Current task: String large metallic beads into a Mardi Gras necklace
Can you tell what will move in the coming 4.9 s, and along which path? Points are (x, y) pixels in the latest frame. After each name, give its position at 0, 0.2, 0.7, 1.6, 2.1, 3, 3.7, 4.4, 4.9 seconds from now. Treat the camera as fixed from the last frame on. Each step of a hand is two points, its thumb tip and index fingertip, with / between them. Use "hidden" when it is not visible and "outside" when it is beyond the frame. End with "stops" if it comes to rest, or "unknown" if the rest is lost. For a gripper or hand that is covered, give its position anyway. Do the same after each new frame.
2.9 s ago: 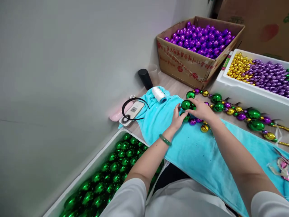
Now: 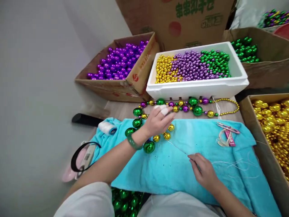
long needle with white thread: (182, 151) (184, 151) (181, 151) (194, 146) (199, 149) (198, 147) (202, 137) (190, 145) (199, 139)
small green bead: hidden hidden hidden hidden hidden hidden (187, 122) (176, 129) (206, 153)
left hand: (170, 122)/(176, 117) (190, 86)/(193, 82) (209, 99)/(190, 95) (214, 72)/(217, 74) (226, 70)/(226, 70) (218, 72)/(224, 69) (187, 121)/(186, 120) (178, 132)/(174, 120) (167, 128)/(167, 122)
right hand: (193, 163)/(186, 160) (198, 162)/(191, 157) (191, 156)/(189, 156) (203, 155)/(200, 157) (204, 152)/(202, 157) (206, 153)/(205, 157) (212, 158)/(209, 156) (201, 164)/(199, 162) (208, 159)/(207, 157)

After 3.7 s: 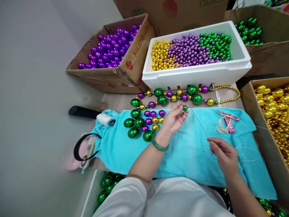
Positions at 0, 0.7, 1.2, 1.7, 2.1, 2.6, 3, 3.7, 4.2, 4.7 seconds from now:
long needle with white thread: (200, 124) (189, 132) (198, 125) (192, 126) (190, 129) (191, 129) (193, 128) (197, 126) stops
small green bead: (185, 108) (173, 116) (205, 139) (200, 138) (201, 141) (201, 140) (201, 138) (203, 135) stops
medium purple bead: (162, 113) (162, 113) (162, 112) (162, 111) (170, 112) (173, 113) (180, 116) (186, 115) stops
left hand: (184, 107)/(183, 106) (176, 119)/(170, 107) (165, 116)/(165, 110) (165, 113)/(165, 108) (172, 116)/(172, 106) (177, 119)/(176, 110) (181, 116)/(174, 104) (189, 120)/(183, 101) stops
right hand: (210, 143)/(207, 141) (199, 149)/(197, 148) (206, 144)/(206, 143) (203, 144)/(201, 143) (204, 147)/(203, 146) (203, 147)/(201, 145) (203, 144)/(202, 142) (205, 139)/(203, 139) stops

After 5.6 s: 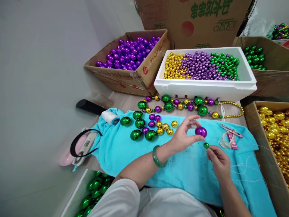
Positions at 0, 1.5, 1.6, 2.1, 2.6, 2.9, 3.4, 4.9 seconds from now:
large green bead: hidden hidden hidden hidden hidden (153, 138) (153, 135) (172, 144)
long needle with white thread: (204, 140) (194, 128) (193, 129) (192, 131) (191, 134) (189, 134) (177, 144) (184, 147)
small green bead: (206, 145) (204, 148) (205, 148) (203, 150) (203, 152) (200, 155) (193, 162) (197, 163)
medium purple bead: (201, 132) (200, 139) (200, 139) (198, 142) (199, 145) (196, 146) (187, 155) (192, 156)
small gold bead: hidden (185, 115) (183, 116) (181, 118) (193, 137) (192, 140) (180, 148) (187, 150)
left hand: (205, 142)/(200, 119) (184, 113)/(189, 112) (182, 115)/(187, 113) (179, 118)/(185, 114) (177, 131)/(181, 119) (157, 144)/(154, 134) (146, 131)/(154, 132) (166, 145)/(172, 132)
right hand: (209, 151)/(207, 150) (206, 154)/(205, 152) (206, 155)/(205, 152) (206, 156)/(204, 154) (205, 157)/(204, 155) (201, 159)/(201, 158) (196, 168)/(195, 167) (199, 167)/(197, 160)

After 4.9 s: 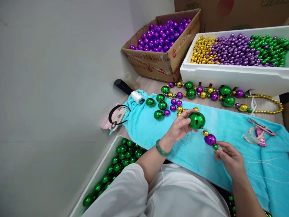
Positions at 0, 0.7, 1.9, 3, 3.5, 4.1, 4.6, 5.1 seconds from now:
large green bead: (196, 121) (199, 122) (197, 117) (195, 112) (194, 111) (197, 116) (198, 118) (210, 129)
long needle with white thread: (203, 130) (204, 132) (204, 127) (207, 127) (208, 128) (209, 131) (209, 132) (206, 117)
small green bead: (215, 146) (213, 147) (215, 145) hidden (217, 140) hidden hidden (215, 139)
medium purple bead: (210, 139) (209, 140) (210, 137) (214, 146) (211, 142) (209, 143) (208, 145) (209, 142)
small gold bead: (205, 133) (206, 134) (206, 130) (213, 134) (215, 137) (212, 138) (210, 139) (211, 137)
left hand: (191, 119)/(197, 111) (192, 123)/(199, 112) (190, 116)/(196, 111) (189, 110)/(195, 111) (187, 108)/(194, 110) (193, 116)/(195, 108) (193, 121)/(197, 110) (211, 121)/(215, 124)
right hand: (217, 150)/(215, 144) (213, 150)/(212, 144) (216, 149)/(216, 144) (215, 138)/(213, 132) (221, 136)/(219, 133) (214, 138)/(214, 138) (214, 140)/(214, 140) (220, 135)/(221, 128)

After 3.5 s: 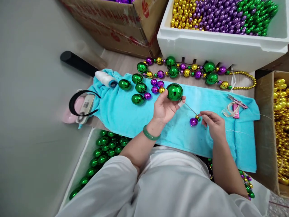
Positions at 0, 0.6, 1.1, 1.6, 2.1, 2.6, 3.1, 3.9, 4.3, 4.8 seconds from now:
large green bead: (174, 92) (178, 97) (178, 99) (191, 110) (198, 106) (201, 107) (208, 109) (191, 129) (192, 131) (193, 131)
long needle with white thread: (191, 108) (192, 112) (192, 113) (187, 97) (204, 94) (216, 93) (212, 87) (183, 106) (185, 107) (186, 108)
small green bead: (199, 119) hidden hidden (197, 120) (198, 118) (195, 118) (198, 118) (190, 124) (186, 127) (187, 127)
medium purple bead: (193, 122) (191, 123) (191, 125) (191, 122) (194, 117) (192, 117) (196, 113) (191, 119) stops
small gold bead: (197, 117) (194, 118) (192, 120) (193, 117) (194, 114) (194, 111) (201, 111) hidden hidden hidden
small lilac bead: hidden hidden hidden hidden hidden hidden (229, 21) (166, 85) (165, 85) (171, 92)
left hand: (167, 89)/(175, 91) (172, 97)/(176, 88) (173, 102)/(177, 89) (193, 101)/(196, 104) (210, 77)/(211, 82) (212, 34)/(214, 33) (234, 6)/(236, 15) (164, 82)/(164, 81) (163, 82)/(163, 81) (174, 95)/(164, 71)
right hand: (203, 115)/(201, 113) (196, 118)/(196, 118) (196, 120)/(196, 119) (201, 114)/(203, 107) (204, 106)/(201, 106) (213, 103)/(209, 104) (217, 106)/(215, 104) (198, 130)/(195, 127) stops

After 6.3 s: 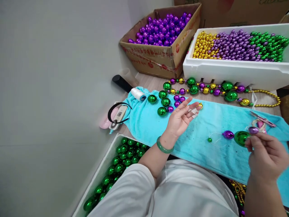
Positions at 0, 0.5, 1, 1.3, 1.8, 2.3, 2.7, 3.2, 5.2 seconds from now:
large green bead: (242, 139) (213, 140) (213, 140) (212, 140) (212, 141) (215, 138) (215, 137) (214, 136) (226, 124)
long needle with white thread: (246, 121) (207, 118) (202, 120) (203, 120) (204, 120) (216, 114) (215, 113) (210, 111) (235, 105)
medium purple bead: (228, 135) (220, 130) (220, 130) (220, 131) (220, 131) (219, 130) (219, 129) (221, 127) (225, 134)
small lilac bead: (253, 130) (214, 130) (210, 132) (212, 132) (212, 133) (222, 129) (221, 128) (217, 126) (237, 115)
left hand: (190, 107)/(192, 99) (183, 111)/(184, 99) (184, 114)/(182, 100) (184, 115)/(182, 102) (180, 113)/(183, 101) (195, 119)/(196, 112) (181, 105)/(196, 106) (199, 120)/(198, 109) unknown
right hand: (251, 136)/(254, 133) (216, 137)/(214, 135) (212, 138)/(211, 136) (215, 139)/(213, 137) (215, 139)/(213, 137) (223, 134)/(222, 133) (223, 132)/(222, 131) (220, 132)/(218, 131) (238, 119)/(237, 119)

